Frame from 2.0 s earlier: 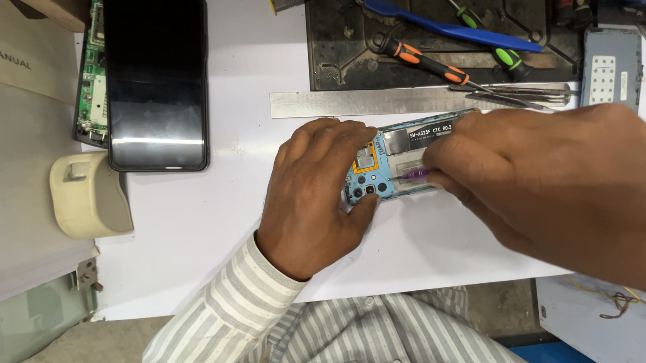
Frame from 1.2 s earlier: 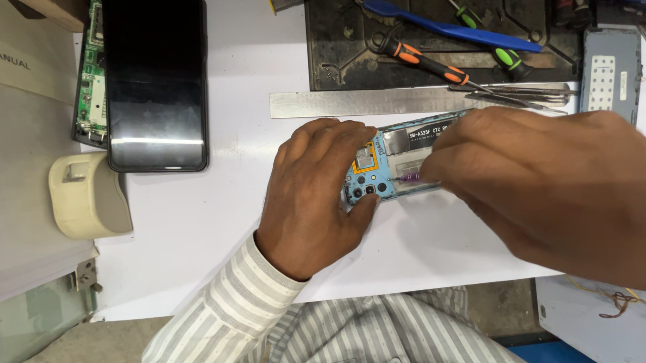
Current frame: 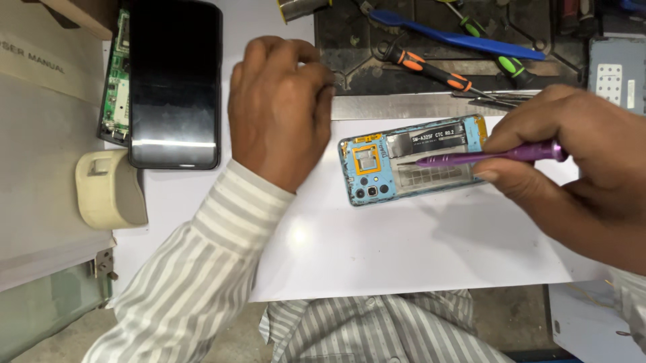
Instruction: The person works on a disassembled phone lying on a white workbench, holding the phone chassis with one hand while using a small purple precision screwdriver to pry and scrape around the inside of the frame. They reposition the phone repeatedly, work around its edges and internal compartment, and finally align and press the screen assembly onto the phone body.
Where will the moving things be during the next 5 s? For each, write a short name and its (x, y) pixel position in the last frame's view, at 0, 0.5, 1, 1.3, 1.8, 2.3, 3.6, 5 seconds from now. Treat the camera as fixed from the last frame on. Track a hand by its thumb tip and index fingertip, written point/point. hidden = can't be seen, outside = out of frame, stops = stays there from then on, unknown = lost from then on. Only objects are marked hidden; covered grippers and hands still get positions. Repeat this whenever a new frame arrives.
purple precision screwdriver: (482, 157) (522, 191) hidden hidden hidden (473, 116) (440, 112) (418, 124)
left hand: (324, 93)/(328, 81) (317, 81)/(315, 57) (319, 80)/(320, 69) (336, 93)/(334, 77) (354, 130)/(367, 97) (360, 149)/(377, 109) (362, 151)/(378, 106) (363, 148)/(381, 102)
right hand: (486, 173)/(508, 141) (551, 208)/(549, 211) (561, 290)/(554, 281) (548, 287)/(543, 275) (542, 243)/(539, 226) (487, 112)/(499, 98) (439, 105)/(447, 89) (442, 138)/(466, 115)

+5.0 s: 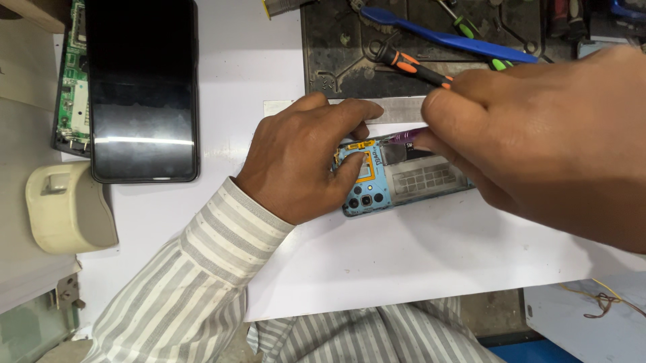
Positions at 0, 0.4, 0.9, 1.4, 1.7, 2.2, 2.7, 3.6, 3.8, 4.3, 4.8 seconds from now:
purple precision screwdriver: (414, 135) (407, 136) (405, 135) (406, 135) (400, 137) (419, 132) (423, 129) (405, 134) (435, 110) (407, 129) (411, 129)
right hand: (440, 151)/(465, 127) (463, 149)/(434, 136) (455, 149)/(438, 131) (441, 150)/(462, 120) (465, 147)/(424, 134) (444, 133)/(430, 108) (431, 144)/(462, 129) (423, 140)/(418, 113) (428, 127)/(424, 104) (457, 139)/(440, 125) (448, 135)/(442, 118)

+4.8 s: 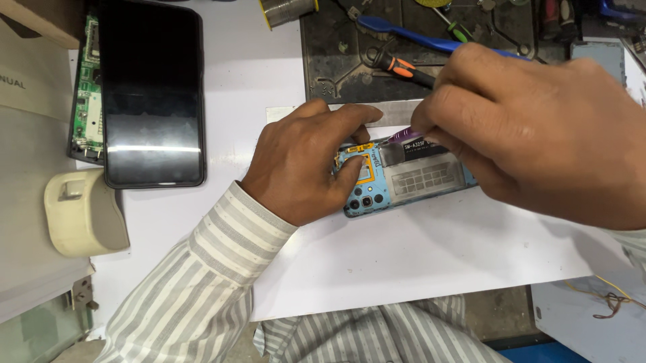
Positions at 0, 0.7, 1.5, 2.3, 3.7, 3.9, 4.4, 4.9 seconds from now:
purple precision screwdriver: (408, 134) (424, 131) (454, 94) (388, 145) (387, 146) (385, 149) (379, 148) (444, 86)
left hand: (354, 165)/(372, 115) (354, 165)/(373, 115) (352, 162)/(367, 111) (355, 165)/(364, 104) (352, 167)/(350, 92) (350, 167)/(349, 93) (348, 166)/(350, 91) (353, 162)/(354, 94)
right hand: (444, 140)/(437, 124) (459, 135)/(430, 117) (432, 122)/(431, 107) (389, 152)/(390, 133) (391, 153)/(383, 134) (392, 155)/(384, 133) (386, 159)/(385, 129) (463, 67)/(450, 71)

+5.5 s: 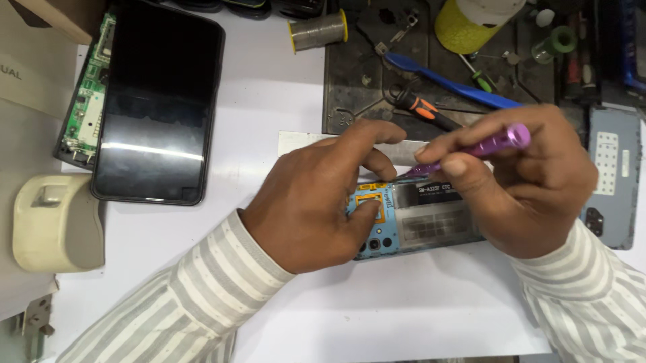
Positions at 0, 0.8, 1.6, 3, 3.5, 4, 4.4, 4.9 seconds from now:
purple precision screwdriver: (462, 156) (452, 167) (447, 162) (447, 160) (470, 152) (425, 177) (416, 185) (412, 190)
left hand: (372, 212)/(395, 135) (365, 211)/(388, 141) (362, 208)/(385, 141) (363, 210)/(387, 142) (353, 197)/(376, 139) (323, 211)/(333, 182) (332, 211)/(342, 192) (333, 214)/(343, 192)
right hand: (455, 152)/(480, 129) (441, 172)/(469, 146) (455, 165)/(468, 137) (483, 159)/(464, 138) (509, 147)/(500, 121) (451, 179)/(462, 155) (439, 191)/(454, 164) (427, 195)/(441, 168)

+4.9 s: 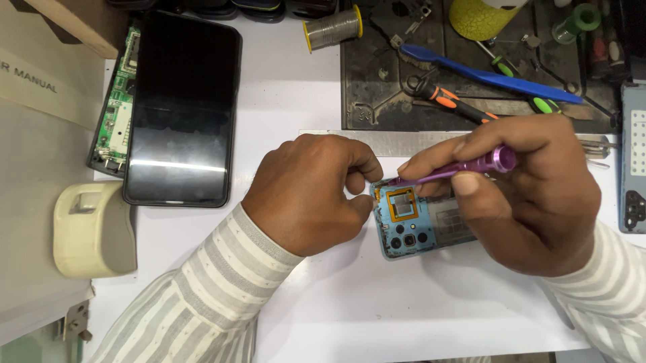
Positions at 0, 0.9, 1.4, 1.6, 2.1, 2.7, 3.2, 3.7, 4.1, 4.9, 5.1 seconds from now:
purple precision screwdriver: (448, 171) (397, 182) (403, 169) (400, 174) (385, 188) (392, 187) (422, 167) stops
opened light blue phone chassis: (455, 210) (449, 211) (449, 217) (451, 212) (448, 220) (444, 224) stops
left hand: (362, 206)/(370, 184) (365, 211)/(358, 184) (364, 213)/(360, 183) (364, 212)/(359, 183) (363, 213)/(359, 185) (397, 202)/(408, 177) (402, 198)/(403, 174) (406, 203)/(394, 180) (407, 204)/(404, 174) stops
right hand: (465, 175)/(478, 146) (426, 195)/(457, 168) (421, 196)/(466, 157) (433, 172)/(485, 146) (461, 203)/(416, 175) (414, 200)/(411, 169) (412, 180)/(407, 164) (408, 192)/(419, 160) (415, 196)/(407, 152) (404, 192)/(415, 161) (417, 191)/(402, 167)

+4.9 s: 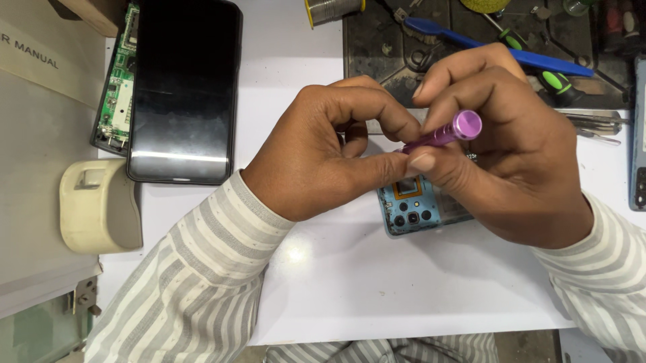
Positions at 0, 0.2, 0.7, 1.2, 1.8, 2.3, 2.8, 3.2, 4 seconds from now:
purple precision screwdriver: (439, 137) (437, 136) (438, 133) (440, 137) (438, 133) (440, 134) (442, 134) (438, 135) (473, 108)
left hand: (420, 170)/(416, 144) (421, 172)/(414, 145) (418, 172)/(413, 144) (416, 173)/(412, 145) (415, 175)/(410, 147) (418, 174)/(411, 145) (416, 174)/(410, 145) (414, 174)/(407, 147) (377, 163)/(375, 148)
right hand: (415, 160)/(427, 127) (429, 157)/(414, 132) (427, 151)/(414, 130) (418, 158)/(422, 129) (419, 154)/(420, 128) (417, 153)/(423, 128) (420, 153)/(424, 124) (420, 158)/(428, 117) (472, 117)/(467, 94)

